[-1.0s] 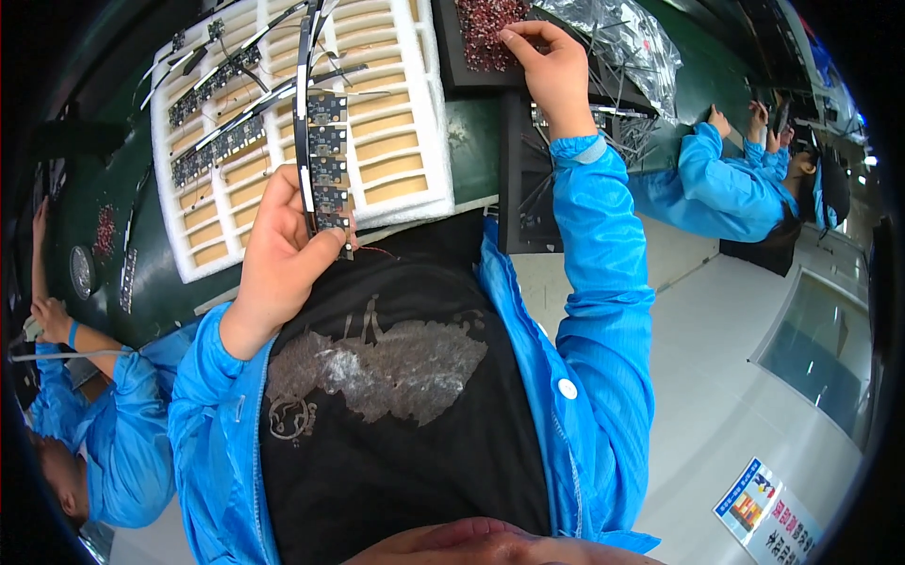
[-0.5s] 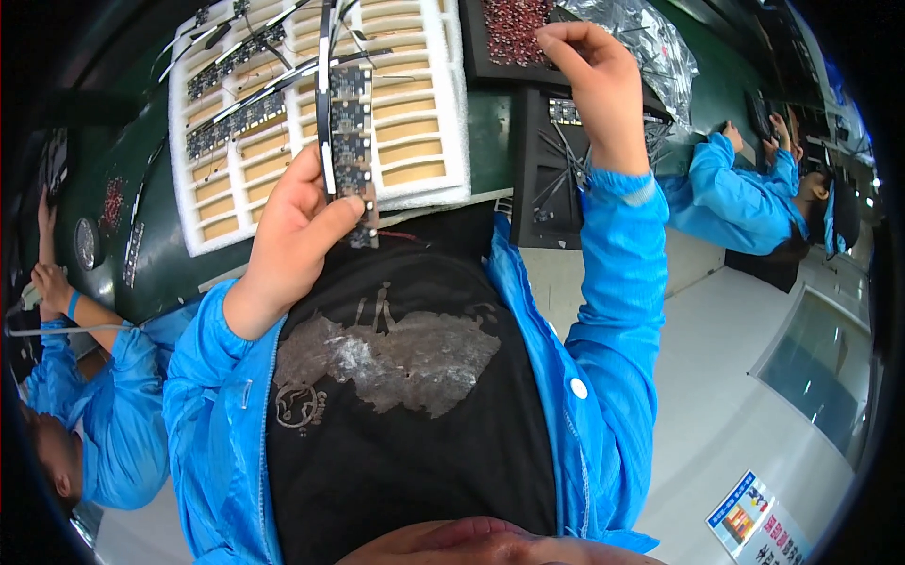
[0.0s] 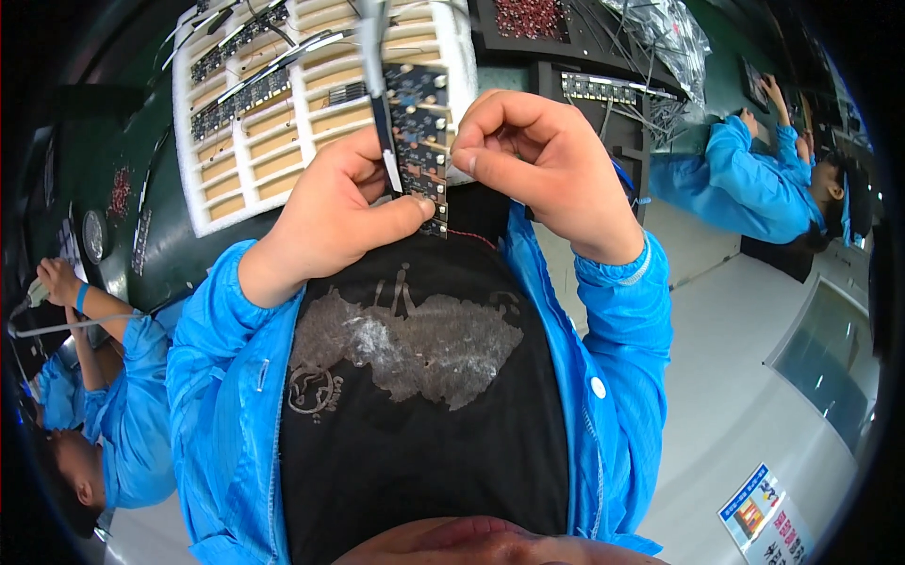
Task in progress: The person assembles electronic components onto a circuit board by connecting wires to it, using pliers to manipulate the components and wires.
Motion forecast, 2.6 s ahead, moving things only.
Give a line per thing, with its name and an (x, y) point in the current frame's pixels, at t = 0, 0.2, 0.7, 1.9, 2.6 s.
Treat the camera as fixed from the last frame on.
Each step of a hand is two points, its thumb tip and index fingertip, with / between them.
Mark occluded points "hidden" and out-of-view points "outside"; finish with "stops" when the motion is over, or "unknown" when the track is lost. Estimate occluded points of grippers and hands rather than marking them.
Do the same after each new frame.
black circuit board strip with ribbon cables: (420, 145) (401, 157) (373, 181) (424, 171) (404, 174)
small component with thin red wire: (451, 154) (435, 176) (430, 178) (453, 171) (436, 239)
left hand: (426, 208)/(433, 181) (424, 214)/(412, 195) (415, 247)/(405, 222) (438, 232)/(453, 193) (401, 222)/(419, 175)
right hand: (462, 161)/(458, 157) (455, 174)/(450, 166) (446, 185)/(439, 175) (492, 177)/(486, 164) (449, 239)/(446, 243)

